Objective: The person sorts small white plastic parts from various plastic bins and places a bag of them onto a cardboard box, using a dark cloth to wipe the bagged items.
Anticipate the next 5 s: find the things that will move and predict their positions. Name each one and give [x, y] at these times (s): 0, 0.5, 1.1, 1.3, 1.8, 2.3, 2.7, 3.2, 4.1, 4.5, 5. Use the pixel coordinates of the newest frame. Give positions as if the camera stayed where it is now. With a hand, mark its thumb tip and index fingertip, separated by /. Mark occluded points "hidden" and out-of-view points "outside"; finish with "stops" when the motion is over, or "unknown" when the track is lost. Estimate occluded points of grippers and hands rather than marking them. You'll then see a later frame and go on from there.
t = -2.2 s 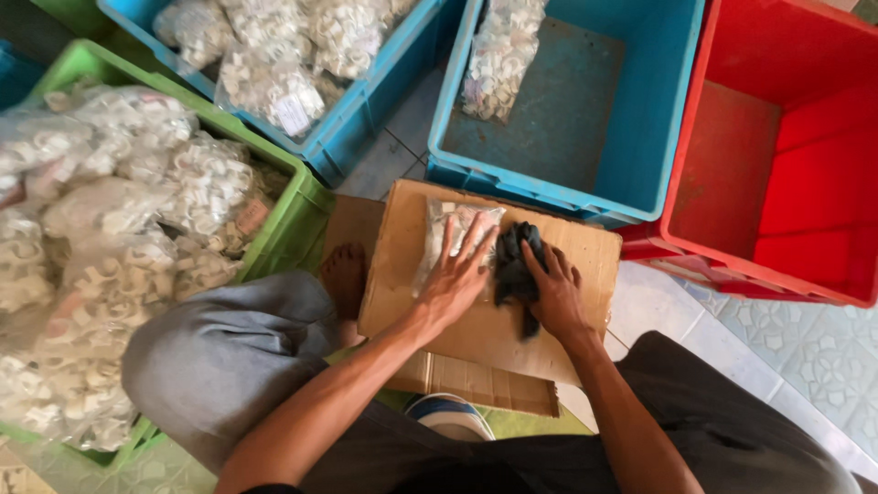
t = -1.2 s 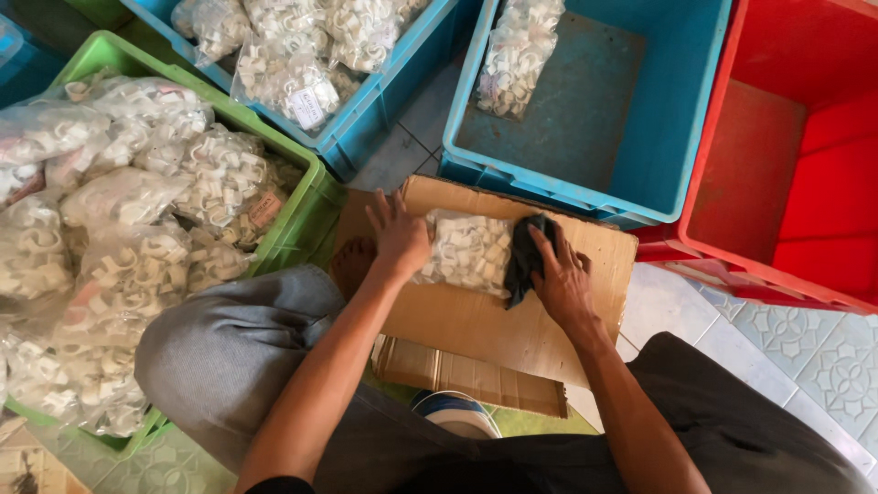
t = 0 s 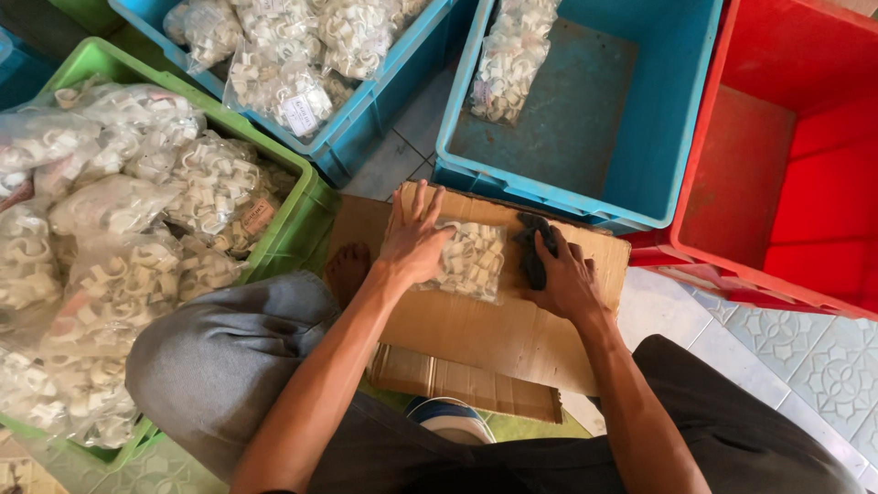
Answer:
clear bag of white plastic parts: [461, 258] [462, 257] [503, 252] [496, 258] [483, 259] [489, 260] [478, 258] [478, 264] [490, 258] [483, 264] [492, 264]
dark cloth: [535, 248] [549, 247] [468, 265] [537, 239] [514, 234] [529, 229] [512, 234] [507, 240] [524, 231] [499, 235] [523, 235]
left hand: [438, 261]/[453, 232] [438, 290]/[444, 224] [463, 268]/[457, 229] [484, 294]/[467, 224] [479, 300]/[466, 231] [484, 299]/[468, 234] [480, 293]/[467, 230] [481, 298]/[466, 230] [481, 296]/[465, 230] [469, 270]/[466, 220] [478, 305]/[473, 235]
right hand: [523, 299]/[536, 235] [550, 269]/[555, 231] [494, 291]/[476, 258] [534, 257]/[537, 216] [491, 265]/[500, 231] [508, 256]/[513, 228] [505, 271]/[492, 247] [493, 272]/[499, 236] [521, 260]/[523, 225] [510, 269]/[512, 234] [523, 253]/[534, 225]

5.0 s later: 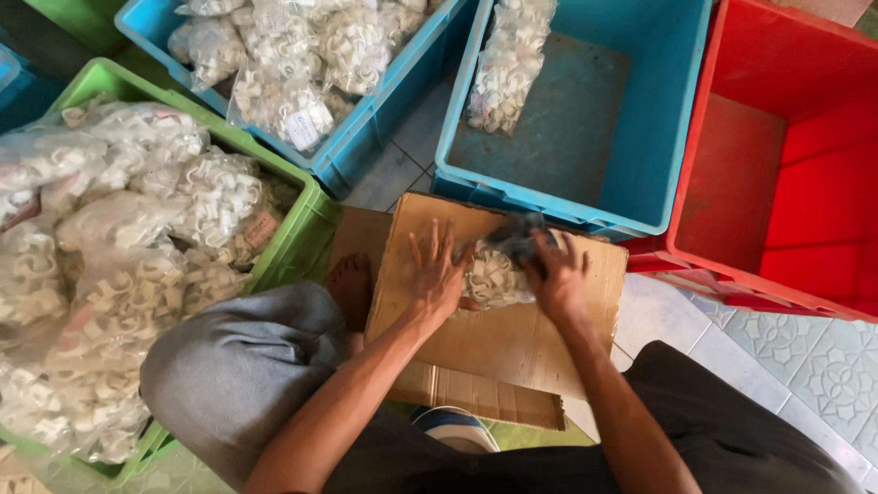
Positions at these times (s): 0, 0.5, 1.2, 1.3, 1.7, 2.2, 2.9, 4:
clear bag of white plastic parts: [492, 273] [494, 270] [496, 285] [483, 277] [468, 273] [472, 272] [468, 284] [463, 277]
dark cloth: [523, 244] [530, 270] [536, 261] [539, 278] [523, 265] [521, 315] [515, 290] [514, 290]
left hand: [479, 314]/[474, 244] [482, 310]/[468, 245] [479, 285]/[476, 226] [456, 248]/[459, 210] [477, 295]/[460, 235] [484, 294]/[458, 233] [483, 294]/[470, 234] [471, 288]/[483, 261]
right hand: [523, 262]/[533, 234] [535, 296]/[537, 270] [534, 262]/[537, 254] [530, 280]/[535, 273] [519, 253]/[524, 254] [495, 315]/[508, 292] [503, 283]/[515, 265] [500, 292]/[508, 269]

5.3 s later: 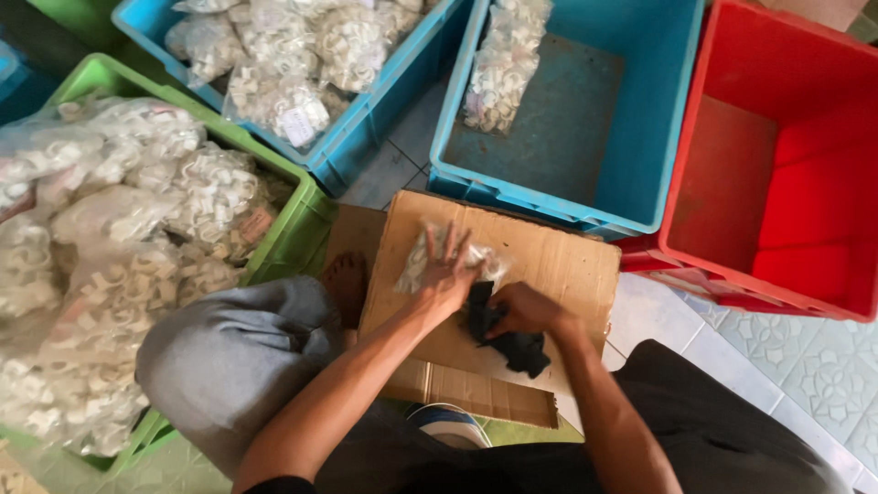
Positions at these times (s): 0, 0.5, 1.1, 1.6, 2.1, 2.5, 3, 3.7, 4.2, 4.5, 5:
clear bag of white plastic parts: [450, 262] [460, 254] [457, 252] [458, 244] [457, 240] [458, 245] [467, 261] [470, 267] [470, 266] [467, 268] [468, 259]
dark cloth: [503, 331] [504, 266] [505, 264] [484, 292] [468, 317] [515, 287] [527, 251] [520, 262] [512, 286] [501, 280] [487, 282]
left hand: [472, 276]/[487, 264] [461, 267]/[452, 236] [449, 257]/[471, 241] [446, 260]/[470, 241] [445, 268]/[470, 246] [446, 256]/[451, 217] [460, 269]/[473, 232] [456, 285]/[483, 243] [456, 273]/[482, 242] [465, 258]/[482, 244] [461, 261]/[464, 254]
right hand: [488, 340]/[495, 318] [493, 269]/[506, 252] [493, 247]/[510, 241] [476, 279]/[485, 265] [456, 326]/[460, 305] [513, 272]/[516, 249] [545, 240]/[547, 217] [522, 243]/[537, 225] [512, 280]/[517, 260] [506, 289]/[505, 264] [484, 298]/[483, 267]

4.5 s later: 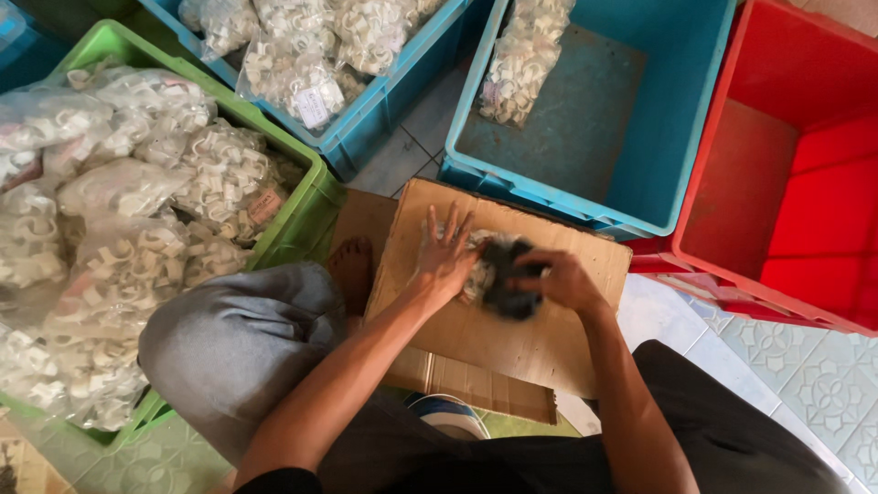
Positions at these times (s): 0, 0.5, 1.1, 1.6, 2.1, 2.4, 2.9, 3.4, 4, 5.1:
clear bag of white plastic parts: [476, 265] [477, 255] [480, 266] [467, 269] [471, 236] [467, 238] [472, 244] [481, 247] [472, 255] [474, 248]
dark cloth: [510, 279] [496, 280] [514, 268] [525, 254] [509, 277] [510, 246] [513, 260] [502, 324] [530, 250] [513, 315]
left hand: [475, 254]/[493, 241] [470, 257]/[473, 250] [478, 311]/[493, 237] [485, 272]/[490, 265] [462, 260]/[471, 225] [460, 297]/[471, 224] [466, 257]/[477, 232] [468, 264]/[484, 237] [458, 306]/[480, 238] [487, 216]/[459, 240]
right hand: [515, 288]/[516, 263] [493, 296]/[493, 265] [509, 288]/[516, 250] [514, 256]/[531, 228] [499, 267]/[507, 244] [491, 270]/[515, 228] [508, 260]/[519, 234] [498, 332]/[490, 301] [539, 236]/[563, 219] [476, 263]/[490, 249]

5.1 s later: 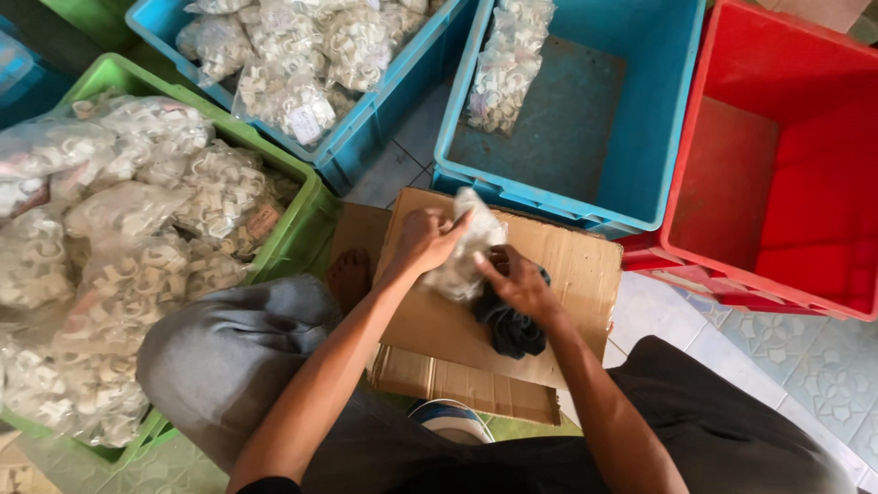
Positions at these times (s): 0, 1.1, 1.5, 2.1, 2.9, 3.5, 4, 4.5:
clear bag of white plastic parts: [465, 248] [489, 255] [497, 232] [486, 225] [526, 108] [507, 117] stops
left hand: [476, 216]/[451, 242] [483, 239]/[454, 228] [476, 249]/[443, 259] [476, 251]/[458, 228] [501, 100]/[508, 79] [501, 88]/[496, 95] [500, 86]/[496, 93] [492, 96]/[490, 100]
right hand: [468, 263]/[482, 249] [484, 269]/[496, 244] [524, 240]/[536, 219] [505, 259]/[520, 213] [540, 110]/[556, 99] [510, 114]/[522, 119] [502, 111]/[523, 100] [498, 123]/[515, 132]

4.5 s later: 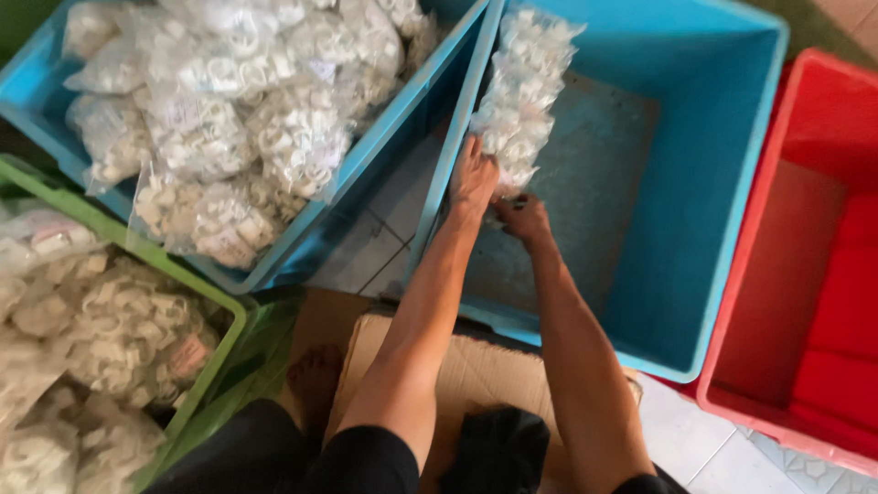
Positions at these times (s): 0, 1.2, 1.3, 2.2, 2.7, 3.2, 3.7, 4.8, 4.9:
clear bag of white plastic parts: [505, 189] [484, 212] stops
clear bag of white plastic parts: hidden outside outside outside outside outside outside [405, 410] [418, 425]
left hand: [488, 164]/[485, 167] [443, 282]/[438, 268] [418, 291]/[411, 280] outside outside outside outside [415, 394]/[382, 352] [425, 430]/[394, 377]
right hand: [495, 196]/[517, 198] [436, 310]/[445, 278] [412, 320]/[418, 287] outside outside outside outside [416, 439]/[423, 390] [439, 426]/[444, 378]

